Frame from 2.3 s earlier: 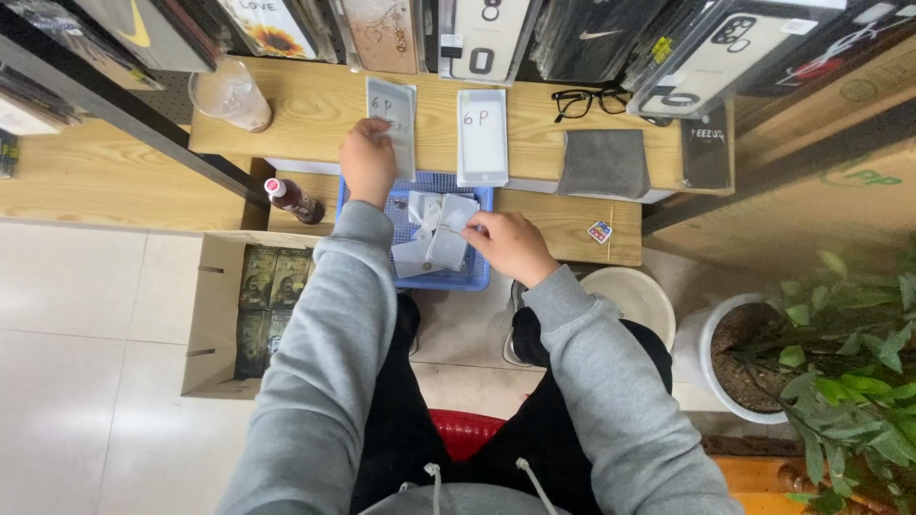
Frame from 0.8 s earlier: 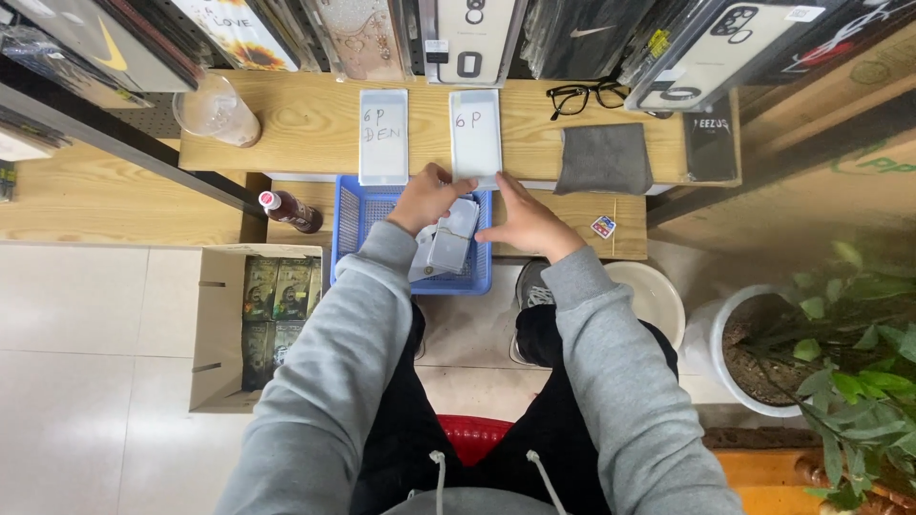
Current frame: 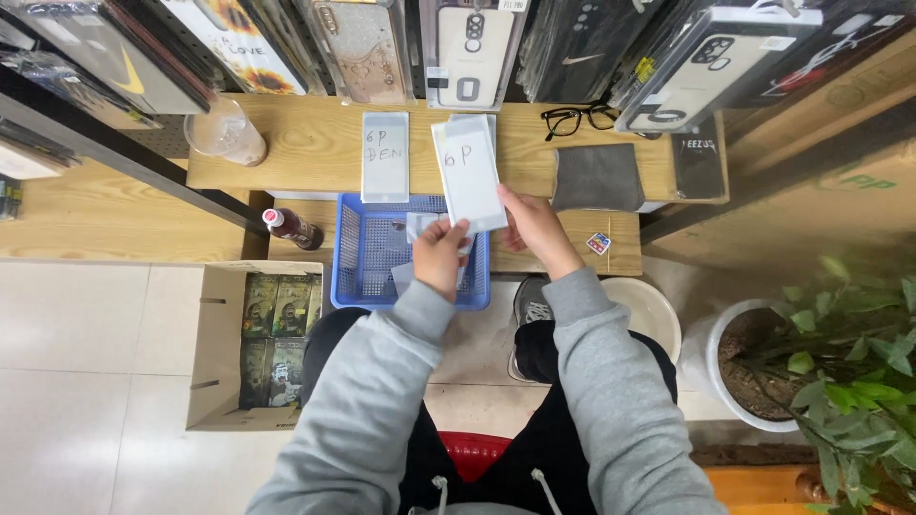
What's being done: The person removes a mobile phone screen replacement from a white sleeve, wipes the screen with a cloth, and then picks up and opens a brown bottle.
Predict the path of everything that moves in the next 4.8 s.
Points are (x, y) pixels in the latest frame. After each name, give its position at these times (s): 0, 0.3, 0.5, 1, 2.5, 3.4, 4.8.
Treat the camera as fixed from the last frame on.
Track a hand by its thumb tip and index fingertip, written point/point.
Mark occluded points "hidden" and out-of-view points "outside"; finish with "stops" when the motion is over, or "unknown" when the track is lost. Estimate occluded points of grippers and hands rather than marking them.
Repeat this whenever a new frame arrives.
white sleeve marked "6P": (471, 173) (486, 212) (473, 238) (459, 264) (529, 331) (516, 317) (428, 254)
black-framed glass phone screen with yellow tab: hidden hidden hidden hidden (556, 278) (524, 292) (436, 244)
left hand: (464, 223)/(465, 227) (472, 249)/(477, 247) (461, 224)/(478, 207) (406, 219)/(487, 196) (511, 284)/(568, 318) (491, 259)/(566, 283) (392, 209)/(450, 198)
right hand: (494, 184)/(497, 208) (482, 224)/(484, 240) (474, 254)/(472, 275) (453, 307)/(470, 337) (631, 246)/(562, 191) (588, 229)/(536, 206) (431, 350)/(408, 296)

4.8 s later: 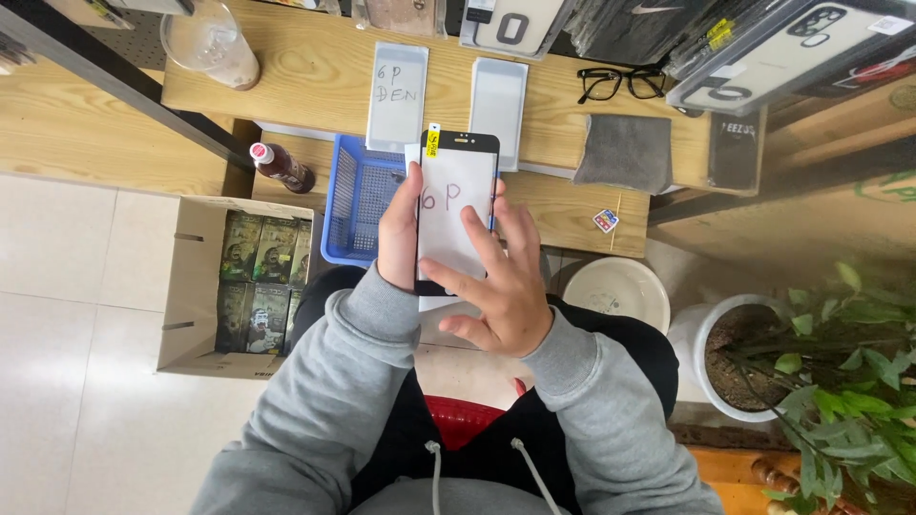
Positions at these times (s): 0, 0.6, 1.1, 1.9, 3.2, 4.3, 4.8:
white sleeve marked "6P": (451, 226) (448, 221) (481, 258) (464, 236) (488, 261) (477, 245) (439, 220)
black-framed glass phone screen with yellow tab: (458, 213) (451, 210) (499, 261) (473, 232) (499, 264) (487, 244) (444, 208)
left hand: (411, 166)/(480, 162) (407, 163)/(484, 164) (487, 212)/(531, 225) (441, 172)/(505, 181) (503, 228)/(535, 234) (459, 194)/(496, 202) (396, 155)/(477, 161)
right hand: (443, 333)/(422, 270) (445, 344)/(420, 287) (536, 262)/(526, 197) (447, 331)/(422, 276) (536, 243)/(555, 171) (470, 285)/(474, 213) (424, 352)/(401, 290)

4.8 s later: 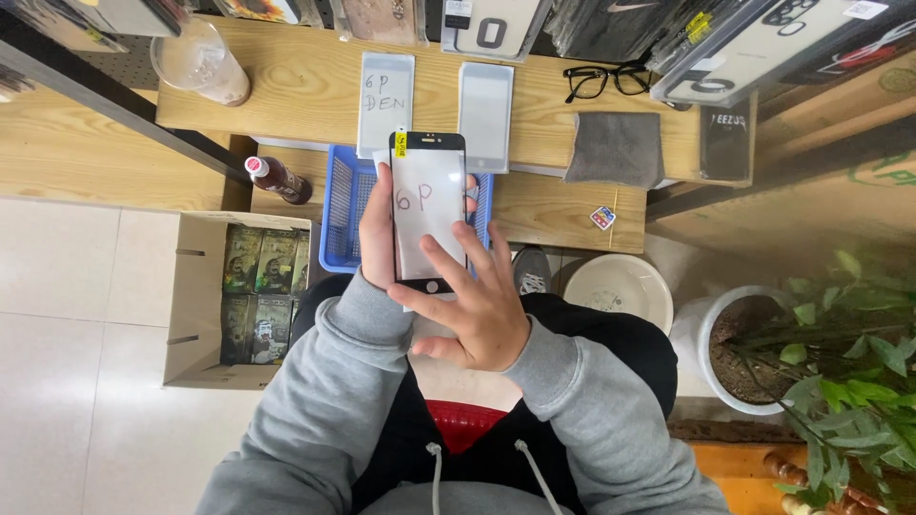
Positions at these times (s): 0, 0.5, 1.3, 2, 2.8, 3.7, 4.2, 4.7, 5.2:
white sleeve marked "6P": (426, 225) (407, 221) (411, 224) (452, 248) (427, 234) (435, 243) (471, 254) (479, 245) (482, 251)
black-framed glass phone screen with yellow tab: (431, 213) (413, 207) (408, 205) (457, 232) (443, 224) (454, 231) (493, 255) (505, 245) (518, 249)
left hand: (381, 163)/(461, 165) (362, 168)/(432, 148) (352, 163)/(433, 145) (413, 177)/(493, 185) (426, 183)/(434, 163) (448, 189)/(452, 165) (513, 266)/(505, 180) (524, 286)/(508, 185) (529, 293)/(516, 187)
right hand: (415, 356)/(390, 296) (419, 352)/(394, 294) (471, 309)/(452, 240) (512, 272)/(501, 202) (452, 350)/(428, 302) (462, 332)/(436, 281) (513, 275)/(496, 214) (555, 240)/(543, 181) (589, 225)/(539, 188)

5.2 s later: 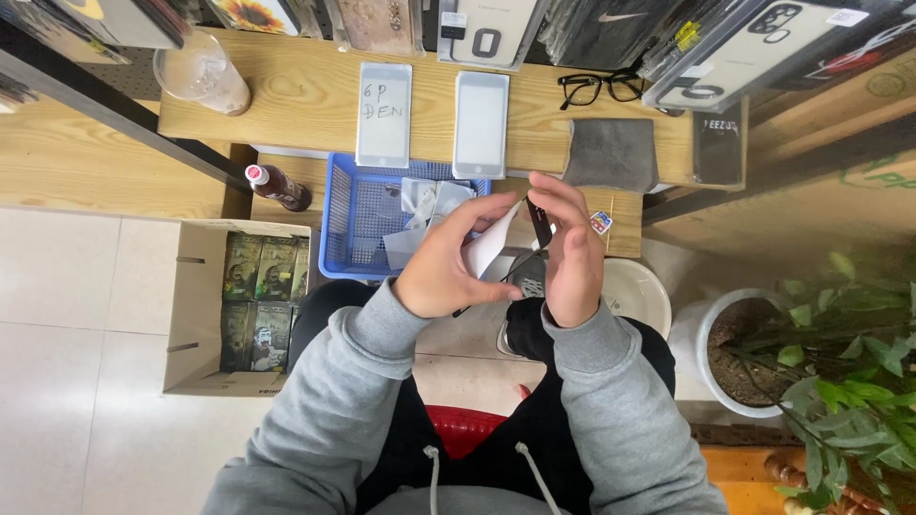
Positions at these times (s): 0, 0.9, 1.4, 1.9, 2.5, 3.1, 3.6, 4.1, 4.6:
white sleeve marked "6P": (479, 255) (459, 244) (465, 269) (458, 269) stops
black-framed glass phone screen with yellow tab: (515, 252) (545, 259) (537, 269) (534, 267) stops
left hand: (526, 296)/(513, 191) (490, 223)/(485, 178) (497, 230)/(507, 200) (495, 226)/(504, 208) (494, 224)/(502, 216) (493, 220)/(497, 225) stops
right hand: (584, 228)/(535, 192) (614, 203)/(544, 167) (607, 221)/(529, 184) (602, 220)/(522, 185) (592, 213)/(517, 185) (586, 209)/(511, 185) (585, 213)/(510, 188) (581, 215)/(508, 189) (581, 224)/(511, 190)

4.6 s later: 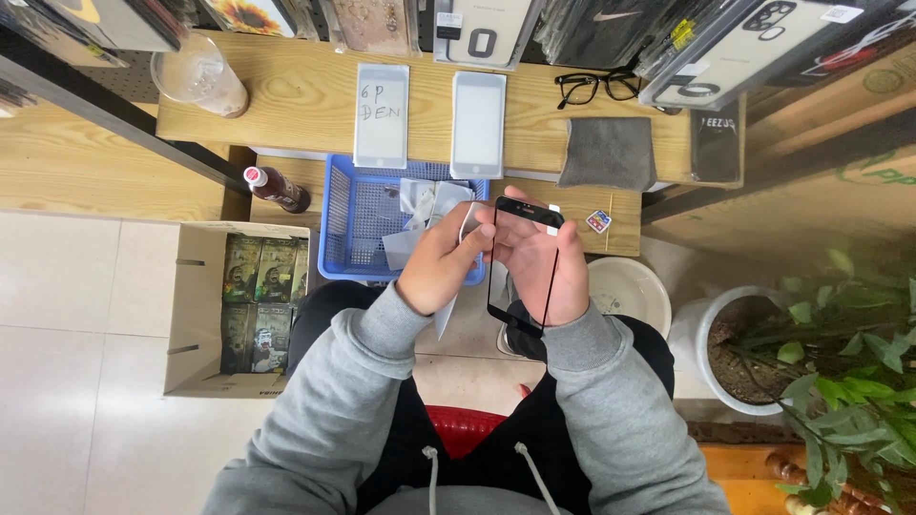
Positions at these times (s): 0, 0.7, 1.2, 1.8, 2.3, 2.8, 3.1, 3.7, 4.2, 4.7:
white sleeve marked "6P": (451, 269) (450, 269) (451, 269) (453, 270) (455, 271) (455, 272) (455, 272) (457, 269) (470, 281) (481, 294)
black-framed glass phone screen with yellow tab: (524, 266) (524, 266) (527, 267) (529, 268) (530, 268) (531, 268) (528, 269) (537, 257) (539, 250) (506, 268)
left hand: (488, 220)/(491, 230) (490, 221)/(492, 230) (491, 221)/(493, 234) (491, 224)/(493, 235) (493, 224)/(495, 236) (496, 226)/(501, 233) (494, 226)/(499, 232) (488, 218)/(494, 200) (491, 234)/(511, 242) (488, 217)/(543, 236)
right hand: (577, 223)/(507, 189) (575, 226)/(507, 192) (582, 228)/(511, 189) (587, 226)/(515, 189) (593, 225)/(517, 187) (596, 221)/(517, 187) (594, 220)/(516, 187) (604, 206)/(556, 163) (624, 212)/(575, 163) (574, 221)/(534, 179)

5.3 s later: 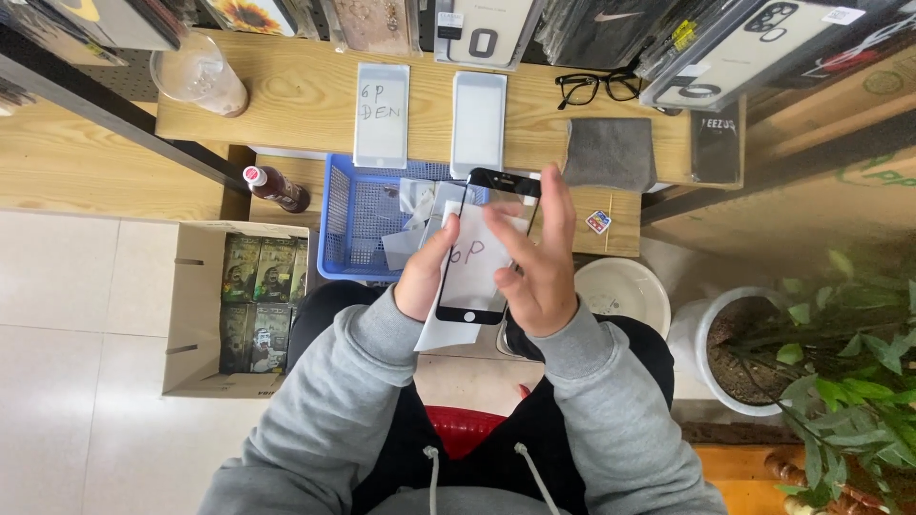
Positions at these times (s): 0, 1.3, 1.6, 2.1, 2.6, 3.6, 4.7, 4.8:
white sleeve marked "6P": (465, 276) (463, 287) (463, 288) (479, 301) (465, 274) stops
black-framed glass phone screen with yellow tab: (488, 248) (494, 273) (493, 275) (541, 280) (562, 287) (556, 286) (549, 280) (549, 279)
left hand: (457, 206)/(510, 211) (484, 243)/(518, 259) (484, 242)/(529, 263) (494, 244)/(519, 265) (501, 236)/(513, 228) (512, 244)/(514, 249) stops
right hand: (501, 274)/(487, 212) (516, 288)/(504, 220) (538, 264)/(550, 185) (618, 281)/(552, 182) (642, 270)/(551, 190) (630, 262)/(537, 197) (613, 235)/(528, 189) (614, 234)/(526, 188)

